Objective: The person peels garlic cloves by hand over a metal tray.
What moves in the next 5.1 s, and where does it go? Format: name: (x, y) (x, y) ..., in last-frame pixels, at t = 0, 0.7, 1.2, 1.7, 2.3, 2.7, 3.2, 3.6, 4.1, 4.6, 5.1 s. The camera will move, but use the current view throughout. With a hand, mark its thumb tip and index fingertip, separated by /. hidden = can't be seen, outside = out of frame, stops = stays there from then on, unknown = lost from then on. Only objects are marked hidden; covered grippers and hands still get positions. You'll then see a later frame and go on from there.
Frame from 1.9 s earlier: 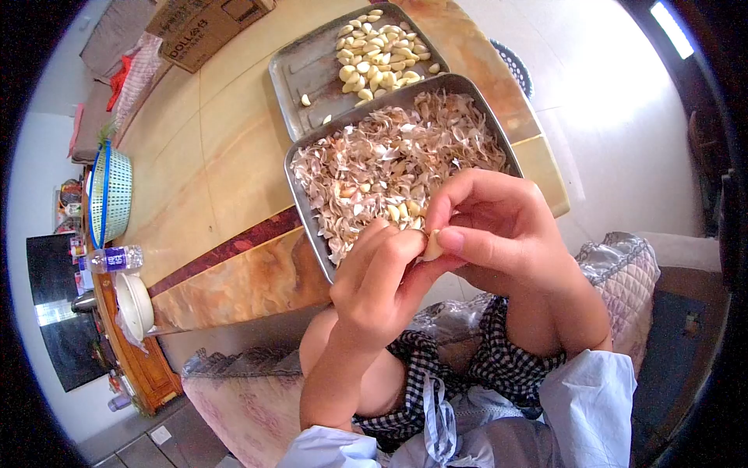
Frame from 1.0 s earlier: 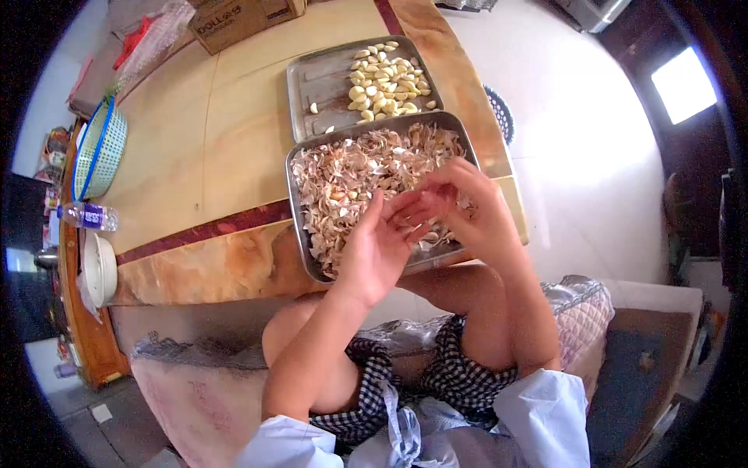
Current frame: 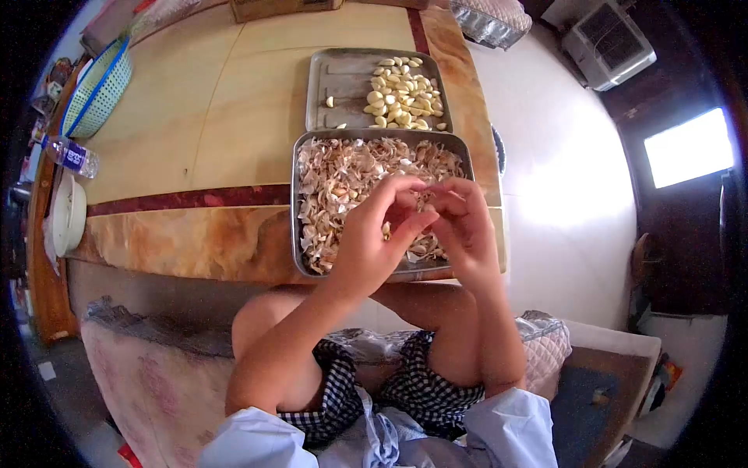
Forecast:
garlic clove: (429, 208) (413, 217) (400, 223) (402, 201) (410, 207) (415, 211) (416, 214) (410, 213) (401, 204) (421, 234) (431, 252)
left hand: (432, 211)/(422, 189) (403, 201)/(394, 204) (398, 210)/(394, 218) (396, 199)/(392, 198) (406, 208)/(399, 206) (408, 214)/(398, 212) (405, 221)/(418, 203) (391, 218)/(407, 198) (396, 204)/(403, 200) (424, 239)/(424, 207) (427, 260)/(421, 231)
right hand: (432, 213)/(430, 190) (411, 219)/(414, 208) (455, 198)/(457, 197) (429, 203)/(431, 190) (415, 207)/(422, 198) (420, 211)/(422, 204) (426, 214)/(431, 207) (418, 211)/(427, 198) (416, 226)/(429, 212) (428, 203)/(430, 189) (431, 276)/(447, 236)

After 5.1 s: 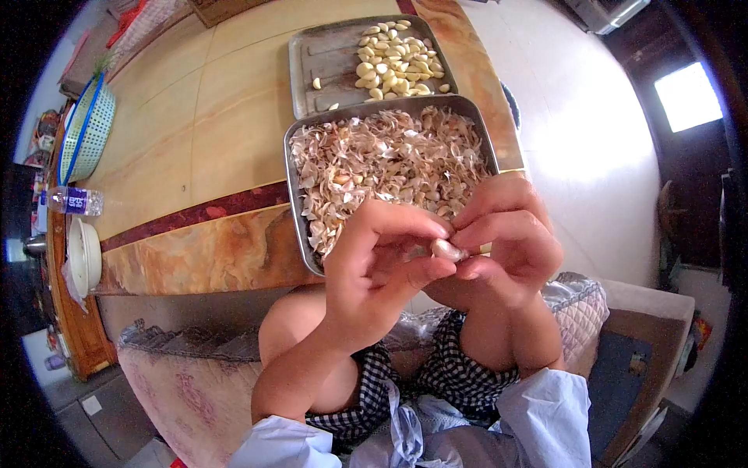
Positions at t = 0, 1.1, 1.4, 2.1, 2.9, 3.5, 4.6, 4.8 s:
garlic clove: (445, 249) (452, 220) (451, 225) (451, 235) (450, 241) (448, 241) (448, 253) (446, 246)
left hand: (441, 259)/(429, 226) (440, 239)/(439, 221) (437, 235)/(428, 216) (434, 239)/(427, 250) (441, 254)/(408, 229) (447, 250)/(397, 222) (435, 271)/(437, 210) (433, 257)/(432, 225)
right hand: (447, 278)/(463, 228) (447, 224)/(461, 194) (448, 226)/(461, 199) (448, 235)/(472, 217) (439, 245)/(472, 221) (452, 247)/(464, 218) (447, 191)/(451, 171) (450, 258)/(462, 216)

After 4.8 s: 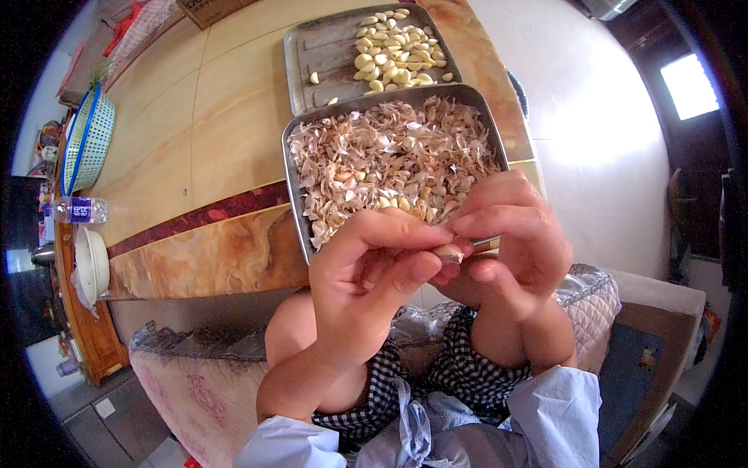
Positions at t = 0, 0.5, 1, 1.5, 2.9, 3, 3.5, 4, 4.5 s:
garlic clove: (449, 253) (450, 244) (445, 236) (463, 239) (451, 215) (457, 216) (453, 229) stops
left hand: (434, 265)/(433, 230) (437, 248)/(427, 238) (435, 239)/(430, 236) (451, 243)/(442, 226) (402, 183)/(405, 168) (406, 172)/(416, 146) (449, 238)/(441, 202) (444, 240)/(445, 216) (440, 242)/(445, 229)
right hand: (455, 264)/(466, 220) (444, 248)/(457, 219) (448, 229)/(464, 228) (466, 228)/(481, 225) (453, 225)/(456, 194) (459, 228)/(466, 195) (457, 243)/(481, 205) (461, 232)/(477, 212) (455, 233)/(479, 206)

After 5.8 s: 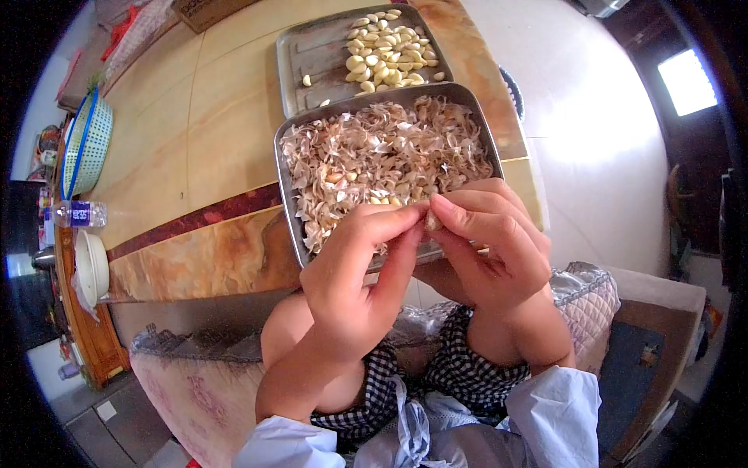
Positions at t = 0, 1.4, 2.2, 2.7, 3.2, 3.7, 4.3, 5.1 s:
garlic clove: (431, 220) (484, 204) (448, 229) (428, 224) (425, 228) (444, 234) (440, 242) (454, 238)
left hand: (420, 229)/(413, 203) (396, 221)/(390, 223) (452, 237)/(443, 204) (421, 229)/(421, 207) (427, 238)/(432, 212) (440, 243)/(439, 219) (434, 247)/(434, 218) (446, 249)/(447, 227)
right hand: (427, 224)/(443, 197) (497, 216)/(472, 172) (466, 235)/(451, 215) (439, 226)/(451, 213) (461, 215)/(474, 205) (446, 226)/(460, 208) (458, 229)/(446, 193) (441, 253)/(449, 236)

